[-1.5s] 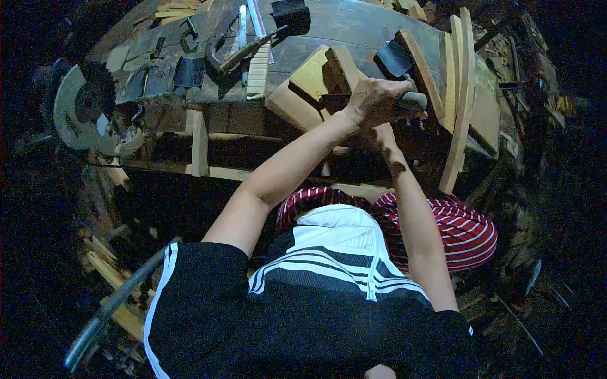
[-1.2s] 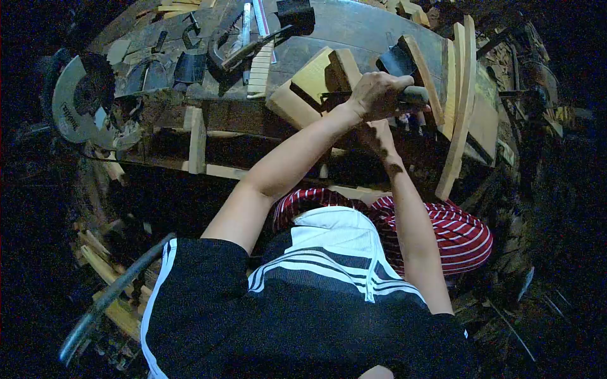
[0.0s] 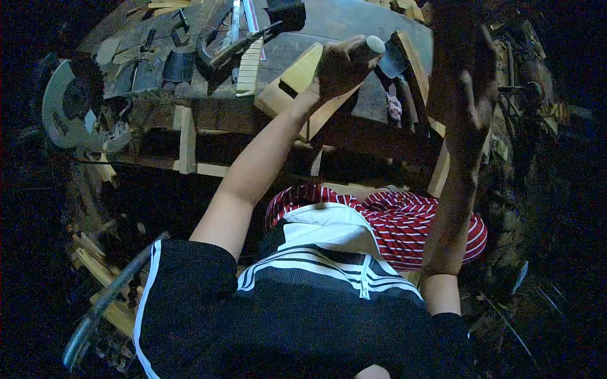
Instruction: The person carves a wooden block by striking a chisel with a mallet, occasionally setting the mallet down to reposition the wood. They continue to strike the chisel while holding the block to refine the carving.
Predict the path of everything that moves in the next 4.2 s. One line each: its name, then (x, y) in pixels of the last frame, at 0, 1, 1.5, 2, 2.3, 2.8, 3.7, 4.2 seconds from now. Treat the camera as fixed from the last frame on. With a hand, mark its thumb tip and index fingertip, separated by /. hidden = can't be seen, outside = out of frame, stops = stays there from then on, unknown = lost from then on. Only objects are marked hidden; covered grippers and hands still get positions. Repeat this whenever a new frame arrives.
wooden-handled chisel: (358, 54) (367, 54) (277, 42) (263, 62) (261, 67) (273, 65) (267, 63) (257, 83)
wooden stick mallet: (455, 57) (348, 103) (345, 89) (344, 89) (342, 88) (355, 62) (348, 47) (341, 83)
left hand: (375, 61)/(368, 45) (392, 61)/(382, 57) (261, 21)/(271, 14) (248, 29)/(258, 51) (248, 36)/(249, 46) (290, 53)/(275, 47) (288, 59)/(272, 50) (216, 59)/(233, 65)
right hand: (429, 62)/(441, 24) (343, 126)/(355, 121) (341, 115)/(360, 96) (341, 116)/(360, 96) (340, 115)/(359, 96) (352, 92)/(366, 75) (344, 87)/(362, 58) (339, 110)/(359, 92)

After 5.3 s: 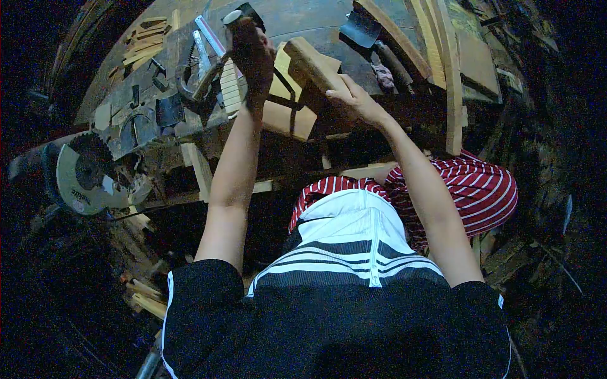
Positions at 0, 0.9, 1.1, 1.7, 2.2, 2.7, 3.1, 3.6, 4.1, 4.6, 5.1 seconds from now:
wooden-handled chisel: (251, 43) (246, 59) (248, 59) (243, 62) (245, 59) (261, 56) (268, 56) (255, 45) (238, 73) (239, 73) (305, 70)
wooden stick mallet: (318, 69) (320, 71) (319, 72) (320, 72) (320, 71) (341, 24) (287, 21) (318, 60) (323, 72) (319, 71) (333, 84)
left hand: (242, 26)/(253, 33) (256, 38)/(255, 52) (254, 37)/(253, 51) (255, 36)/(250, 49) (260, 36)/(252, 47) (278, 40)/(265, 44) (292, 51)/(265, 39) (269, 33)/(253, 28) (217, 46)/(222, 57) (215, 48)/(222, 56) (325, 72)/(316, 56)
right hand: (329, 94)/(333, 78) (328, 97)/(338, 81) (328, 96)/(336, 80) (328, 97)/(338, 81) (330, 97)/(339, 82) (311, 18)/outside (277, 69)/(294, 24) (322, 88)/(340, 73) (326, 101)/(341, 87) (324, 101)/(337, 87) (329, 100)/(339, 85)

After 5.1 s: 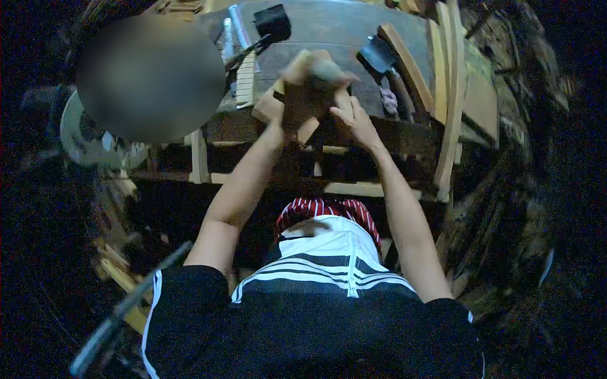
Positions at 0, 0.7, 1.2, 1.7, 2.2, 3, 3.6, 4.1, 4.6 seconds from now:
wooden-handled chisel: (320, 76) (354, 108) (342, 110) (338, 104) (329, 86) (317, 85) (340, 124) (250, 82) (260, 78)
wooden stick mallet: (341, 98) (334, 78) (332, 77) (330, 75) (399, 26) (332, 52) (340, 83) (332, 84) (334, 82)
left hand: (337, 82)/(333, 66) (391, 109)/(376, 105) (379, 108)/(369, 103) (373, 97)/(355, 95) (353, 76)/(342, 73) (343, 74)/(333, 62) (371, 130)/(367, 120) (274, 73)/(275, 67) (263, 59)/(270, 68)
right hand: (334, 110)/(347, 100) (356, 115)/(356, 107) (358, 112)/(357, 105) (351, 117)/(349, 111) (374, 72)/(370, 71) (362, 100)/(369, 66) (360, 116)/(356, 107) (339, 108)/(352, 99) (345, 102)/(343, 99)

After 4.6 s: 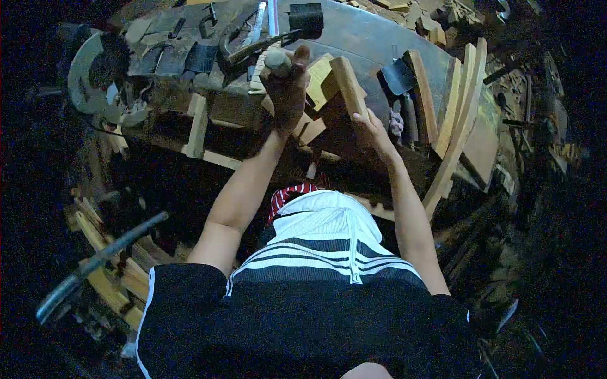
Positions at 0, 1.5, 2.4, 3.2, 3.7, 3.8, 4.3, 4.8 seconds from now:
wooden-handled chisel: (285, 72) (294, 148) (287, 138) (283, 125) (292, 119) (287, 121) (295, 124) (302, 127)
wooden stick mallet: (351, 93) (350, 97) (350, 97) (350, 96) (339, 61) (265, 71) (270, 132) (352, 86)
left hand: (294, 55)/(296, 65) (306, 150)/(307, 147) (307, 140)/(304, 132) (303, 134)/(300, 127) (309, 129)/(308, 117) (308, 129)/(310, 113) (309, 119)/(312, 112) (320, 135)/(316, 128)
right hand: (356, 115)/(354, 112) (354, 117)/(353, 115) (354, 117)/(353, 112) (352, 118)/(352, 113) (338, 118)/(351, 93) (318, 158)/(335, 106) (317, 178)/(322, 142) (352, 121)/(368, 109)

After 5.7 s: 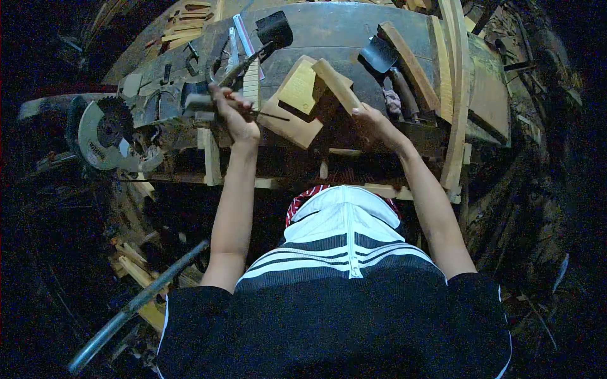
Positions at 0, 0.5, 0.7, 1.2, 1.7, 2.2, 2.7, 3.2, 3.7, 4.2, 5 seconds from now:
wooden-handled chisel: (232, 108) (270, 70) (274, 64) (277, 65) (273, 65) (267, 69) (268, 69) (268, 68) (271, 70) (271, 70) (260, 84)
left hand: (212, 86)/(229, 93) (252, 54)/(266, 50) (277, 56)/(279, 59) (289, 52)/(281, 59) (285, 54)/(275, 52) (274, 58)/(271, 58) (277, 64)/(262, 61) (279, 66)/(261, 62) (280, 65)/(261, 59) (282, 68)/(267, 63) (265, 64)/(266, 72)

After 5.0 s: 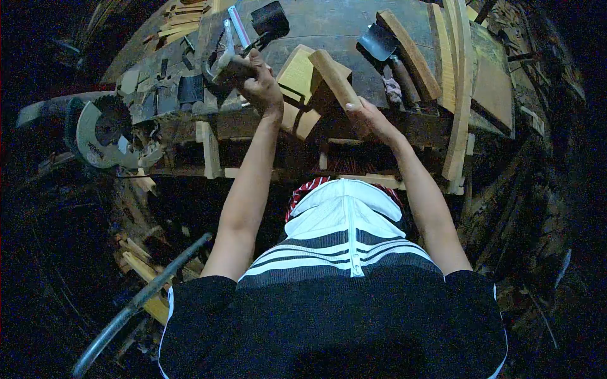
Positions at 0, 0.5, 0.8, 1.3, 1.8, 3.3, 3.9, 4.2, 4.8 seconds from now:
wooden-handled chisel: (254, 76) (268, 60) (287, 41) (275, 56) (279, 65) (239, 88) (233, 90) (240, 82) (240, 84)
wooden stick mallet: (336, 82) (337, 67) (257, 57) (252, 27) (333, 68) (340, 83) stops
left hand: (258, 55)/(260, 63) (279, 58)/(277, 55) (308, 63)/(298, 55) (300, 71)/(294, 55) (293, 70)/(278, 55) (244, 76)/(243, 74) (234, 69)/(231, 69) (236, 59)/(234, 62) (234, 59)/(232, 64)
right hand: (349, 105)/(345, 98) (341, 93)/(346, 84) (300, 84)/(307, 47) (287, 79)/(301, 43) (336, 91)/(355, 81) (345, 112)/(363, 96) (356, 108)/(370, 90) (353, 109)/(368, 92) (351, 110)/(365, 93)

